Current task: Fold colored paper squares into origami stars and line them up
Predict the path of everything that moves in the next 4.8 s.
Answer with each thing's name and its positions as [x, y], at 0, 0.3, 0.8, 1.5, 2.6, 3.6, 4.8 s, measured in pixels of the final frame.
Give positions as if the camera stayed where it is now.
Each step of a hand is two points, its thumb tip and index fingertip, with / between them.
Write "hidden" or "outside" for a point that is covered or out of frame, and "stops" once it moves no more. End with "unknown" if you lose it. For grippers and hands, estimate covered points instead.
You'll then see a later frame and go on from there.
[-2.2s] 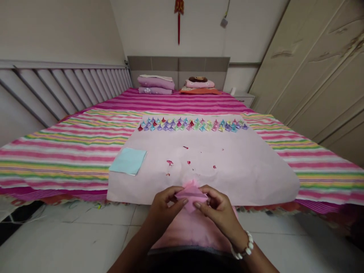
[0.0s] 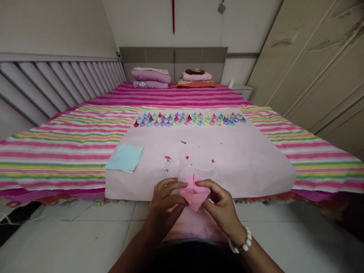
pink origami paper: [194, 193] [194, 190] [190, 193] [188, 195] [193, 198] [195, 201] [192, 189]
left hand: [181, 199]/[186, 206] [183, 197]/[184, 194] [187, 198]/[190, 194] [181, 198]/[180, 198] [180, 199]/[178, 193] [187, 197]/[183, 205] [187, 189]/[194, 196]
right hand: [200, 198]/[196, 186] [199, 198]/[195, 187] [196, 194]/[194, 191] [198, 196]/[197, 195] [198, 206]/[194, 206] [190, 203]/[193, 194] [196, 189]/[198, 189]

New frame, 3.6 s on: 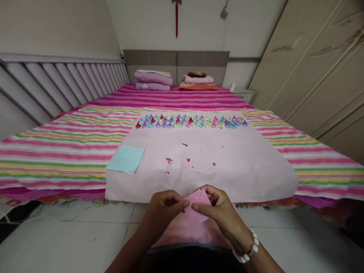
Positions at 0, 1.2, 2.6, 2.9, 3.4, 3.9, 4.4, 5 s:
pink origami paper: [197, 205] [193, 192] [192, 203] [189, 189] [193, 195] [194, 198] [191, 190] [191, 189]
left hand: [188, 200]/[184, 209] [189, 192]/[195, 199] [191, 198]/[188, 194] [195, 192]/[189, 199] [187, 193]/[188, 199] [187, 196]/[187, 201] [187, 190]/[186, 190] [192, 188]/[194, 192]
right hand: [192, 206]/[195, 197] [198, 192]/[199, 192] [191, 194]/[194, 198] [193, 186]/[196, 193] [196, 186]/[195, 193] [196, 190]/[194, 192] [191, 189]/[190, 194] [195, 189]/[189, 182]

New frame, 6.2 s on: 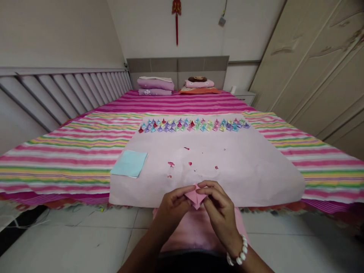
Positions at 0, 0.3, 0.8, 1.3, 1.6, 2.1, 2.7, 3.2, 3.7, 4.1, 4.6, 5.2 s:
pink origami paper: [196, 197] [194, 194] [191, 195] [199, 196] [198, 197] [198, 190] [197, 199] [197, 197] [194, 192] [194, 185] [199, 194] [196, 197]
left hand: [192, 197]/[196, 187] [193, 193]/[190, 190] [191, 188]/[189, 196] [193, 198]/[190, 207] [196, 200]/[194, 196] [193, 195]/[191, 183] [196, 197]/[195, 197] [193, 195]/[197, 196] [193, 189]/[192, 193] [194, 188]/[195, 189] [198, 197]/[200, 199] [193, 195]/[195, 193]
right hand: [206, 196]/[198, 194] [197, 195]/[198, 182] [192, 196]/[195, 199] [204, 185]/[204, 175] [204, 185]/[204, 174] [201, 193]/[207, 184] [199, 198]/[199, 193] [204, 196]/[201, 195] [198, 194]/[200, 178] [205, 187]/[203, 175] [200, 196]/[202, 194] [198, 196]/[198, 192]

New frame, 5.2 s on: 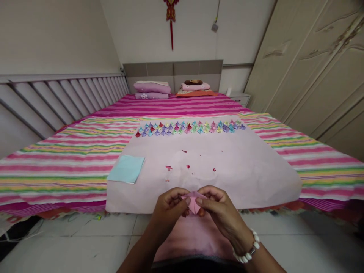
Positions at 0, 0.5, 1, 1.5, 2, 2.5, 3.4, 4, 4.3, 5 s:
pink origami paper: [194, 202] [194, 205] [191, 200] [190, 193] [195, 199] [195, 193] [193, 192] [193, 196] [189, 197] [192, 199]
left hand: [191, 199]/[193, 197] [192, 201]/[190, 202] [190, 193]/[190, 201] [192, 195]/[191, 197] [190, 198]/[186, 199] [196, 198]/[193, 189] [194, 196]/[196, 191] [192, 190]/[192, 197] [189, 188]/[188, 197] [194, 202]/[187, 197]
right hand: [196, 200]/[196, 197] [200, 200]/[197, 197] [196, 196]/[196, 203] [198, 192]/[196, 200] [198, 194]/[198, 199] [194, 195]/[190, 193] [197, 196]/[194, 188] [189, 198]/[193, 207] [188, 198]/[190, 200] [194, 198]/[197, 194]

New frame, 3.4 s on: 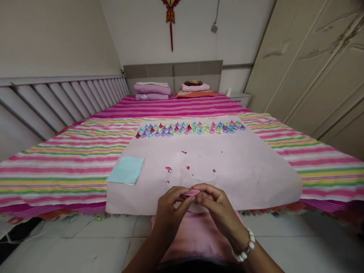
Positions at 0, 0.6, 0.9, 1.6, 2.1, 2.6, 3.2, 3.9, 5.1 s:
pink origami paper: [192, 193] [192, 197] [188, 198] [191, 200] [191, 204] [191, 201] [191, 199] [192, 199] [196, 199]
left hand: [193, 198]/[195, 192] [191, 191]/[191, 199] [189, 189]/[187, 199] [193, 203]/[186, 199] [193, 202]/[192, 202] [191, 201]/[193, 205] [195, 204]/[187, 194] [192, 198]/[192, 203] [194, 202]/[197, 211]
right hand: [196, 197]/[193, 189] [187, 200]/[192, 209] [187, 200]/[189, 202] [193, 200]/[196, 196] [192, 203]/[194, 201] [196, 205]/[196, 203] [193, 200]/[194, 189] [194, 198]/[197, 186] [196, 200]/[195, 198]

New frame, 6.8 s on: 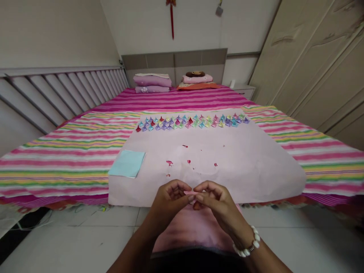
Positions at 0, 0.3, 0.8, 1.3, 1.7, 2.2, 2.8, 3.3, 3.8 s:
pink origami paper: [192, 194] [192, 195] [193, 196] [197, 184] [200, 170] [201, 161] [198, 151] [196, 154] [196, 155]
left hand: [196, 196]/[191, 193] [195, 196]/[196, 195] [194, 191]/[193, 199] [196, 178]/[188, 188] [195, 165]/[195, 174] [198, 162]/[202, 161] [198, 150]/[200, 154] [195, 152]/[197, 155] [193, 154]/[195, 156]
right hand: [197, 196]/[196, 192] [195, 196]/[196, 196] [196, 191]/[197, 195] [200, 177]/[202, 185] [203, 163]/[204, 168] [204, 153]/[204, 162] [199, 150]/[198, 151] [200, 151]/[199, 153] [199, 155]/[198, 156]

